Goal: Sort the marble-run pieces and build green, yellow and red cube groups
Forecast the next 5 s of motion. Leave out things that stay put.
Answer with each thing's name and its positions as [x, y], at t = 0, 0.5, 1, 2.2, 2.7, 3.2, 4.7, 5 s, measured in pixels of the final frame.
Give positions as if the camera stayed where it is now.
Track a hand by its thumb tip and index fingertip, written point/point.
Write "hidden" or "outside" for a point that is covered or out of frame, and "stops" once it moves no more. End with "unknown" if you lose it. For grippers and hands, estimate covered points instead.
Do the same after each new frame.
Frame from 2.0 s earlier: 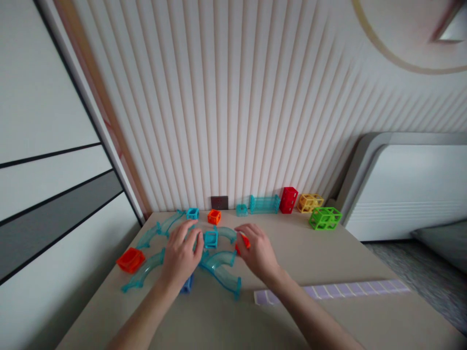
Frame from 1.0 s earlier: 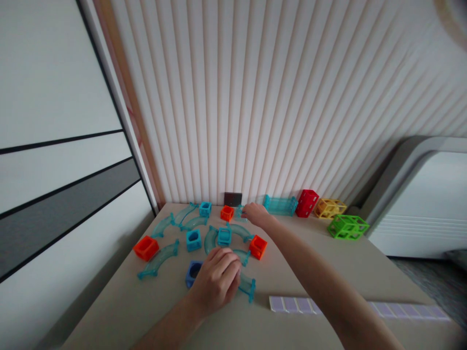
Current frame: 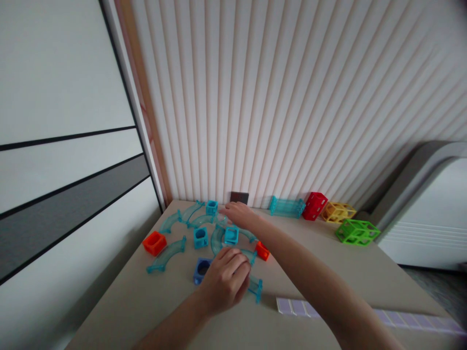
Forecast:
straight clear teal track: [287, 204] [279, 203] [280, 204] [282, 206] [280, 208] [281, 209] [201, 218] [183, 220]
straight clear teal track: [287, 211] [287, 211] [279, 211] [281, 211] [279, 213] [280, 214] [213, 216] [221, 209]
left hand: [247, 271]/[252, 271] [248, 270]/[253, 273] [247, 270]/[253, 272] [246, 269]/[251, 272] [246, 269]/[251, 272] [246, 268]/[251, 271] [203, 221]/[205, 214] [189, 217]/[189, 210]
right hand: [228, 214]/[223, 214] [282, 202]/[280, 199] [284, 209]/[282, 198] [286, 213]/[282, 204] [286, 216]/[281, 208] [284, 218]/[283, 211] [211, 231]/[213, 222] [226, 216]/[223, 207]

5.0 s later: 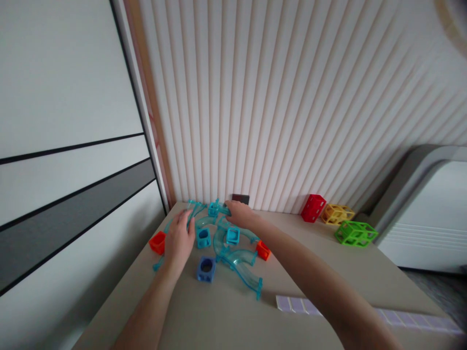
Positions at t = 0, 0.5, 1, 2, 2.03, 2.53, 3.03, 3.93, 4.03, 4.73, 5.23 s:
lilac snake twist puzzle: [383, 317] [383, 317] [383, 317] [383, 317] [383, 317] [393, 328] [347, 297] [273, 247] [274, 249] [280, 244] [279, 254]
straight clear teal track: [188, 219] [185, 223] [189, 222] [184, 229] [183, 229] [192, 240] stops
straight clear teal track: [223, 210] [221, 219] [217, 218] [231, 220] stops
left hand: [193, 217]/[193, 211] [189, 227]/[191, 221] [192, 229]/[192, 223] [190, 228]/[192, 227] [190, 228]/[192, 227] [187, 224]/[192, 211] [259, 254]/[262, 255] [241, 241]/[250, 237] [246, 245]/[254, 240] [248, 241]/[248, 232] [250, 248]/[253, 240]
right hand: [227, 217]/[225, 208] [226, 221]/[223, 214] [223, 223]/[214, 209] [286, 285]/[277, 269] [294, 293]/[287, 273] [345, 315]/[338, 302] unknown

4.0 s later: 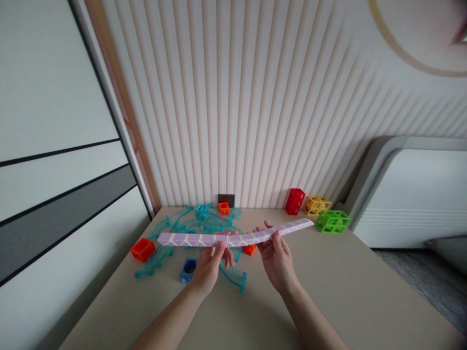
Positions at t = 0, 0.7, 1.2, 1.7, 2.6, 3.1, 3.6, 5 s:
lilac snake twist puzzle: [241, 240] [246, 235] [247, 244] [246, 245] [255, 281] [250, 252] [249, 252] [258, 260]
left hand: [224, 242]/[234, 237] [225, 238]/[228, 230] [229, 244]/[234, 237] [242, 250]/[240, 250] [244, 287]/[248, 290] [240, 248]/[237, 258] [233, 244]/[237, 254] [247, 258]/[249, 256]
right hand: [276, 230]/[266, 224] [275, 233]/[268, 227] [277, 235]/[269, 231] [270, 232]/[265, 231] [264, 243]/[250, 230] [267, 233]/[263, 222] [264, 236]/[262, 225] [257, 241]/[253, 236]

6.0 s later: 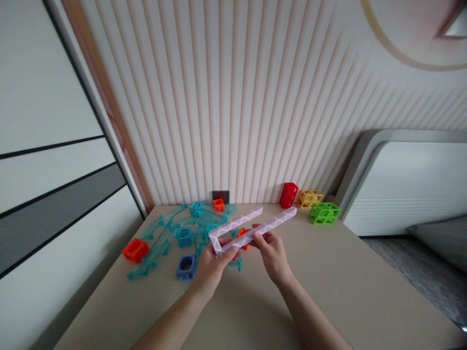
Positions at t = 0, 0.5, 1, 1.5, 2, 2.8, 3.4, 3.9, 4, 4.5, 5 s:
lilac snake twist puzzle: [241, 240] [239, 239] [232, 234] [233, 239] [236, 239] [235, 239] [229, 232] [244, 239] [242, 238] [237, 238] [228, 232]
left hand: [237, 245]/[235, 243] [233, 241]/[231, 245] [225, 237]/[223, 239] [231, 241]/[228, 241] [231, 241]/[231, 249] [226, 239]/[227, 241] [214, 239]/[211, 235] [234, 254]/[234, 244] [234, 253]/[235, 242] [232, 254]/[238, 247] [225, 252]/[232, 246]
right hand: [254, 231]/[252, 227] [249, 238]/[248, 232] [249, 241]/[250, 223] [246, 239]/[242, 250] [244, 243]/[245, 247] [251, 246]/[239, 240] [257, 241]/[254, 224] [265, 235]/[255, 232] [263, 232]/[254, 231] [257, 232]/[260, 218] [251, 234]/[250, 238]

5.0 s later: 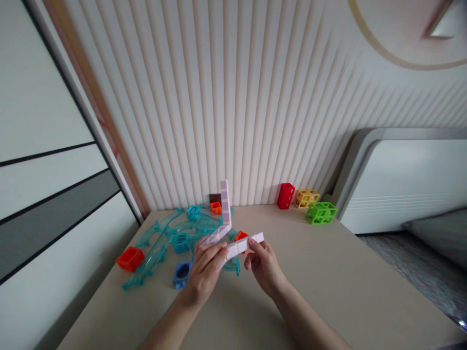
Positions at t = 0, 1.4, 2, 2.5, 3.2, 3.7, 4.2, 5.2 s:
lilac snake twist puzzle: [225, 236] [210, 242] [217, 229] [215, 229] [220, 233] [224, 233] [225, 233] [264, 278]
left hand: [222, 257]/[229, 251] [206, 257]/[213, 247] [227, 255]/[225, 242] [227, 259]/[225, 249] [235, 260]/[235, 249] [236, 262]/[233, 252] [236, 260]/[234, 252] [221, 262]/[220, 244]
right hand: [249, 237]/[247, 242] [232, 265]/[232, 278] [237, 260]/[234, 245] [239, 261]/[233, 248] [247, 238]/[243, 257] [243, 260]/[239, 252] [247, 262]/[239, 242] [254, 239]/[249, 238]

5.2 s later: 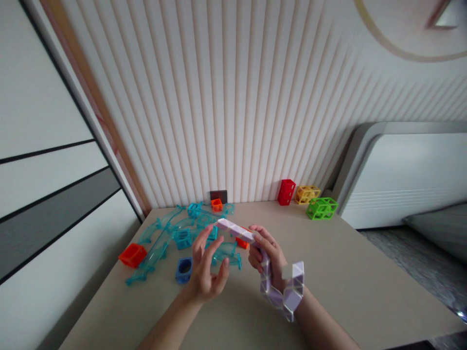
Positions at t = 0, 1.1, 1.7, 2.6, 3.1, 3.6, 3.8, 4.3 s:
lilac snake twist puzzle: [266, 272] [268, 277] [246, 268] [261, 248] [179, 193] [182, 208] [182, 208] [180, 219]
left hand: [223, 257]/[222, 239] [223, 255]/[227, 236] [238, 258]/[241, 249] [249, 279]/[257, 266] [165, 205]/[169, 199] [171, 211]/[177, 206] [172, 214]/[177, 205] [170, 228]/[178, 215]
right hand: [256, 234]/[251, 234] [253, 242]/[237, 245] [237, 266]/[232, 249] [274, 226]/[268, 217] [256, 235]/[246, 225] [251, 239]/[239, 236] [247, 242]/[236, 238] [244, 244]/[234, 244]

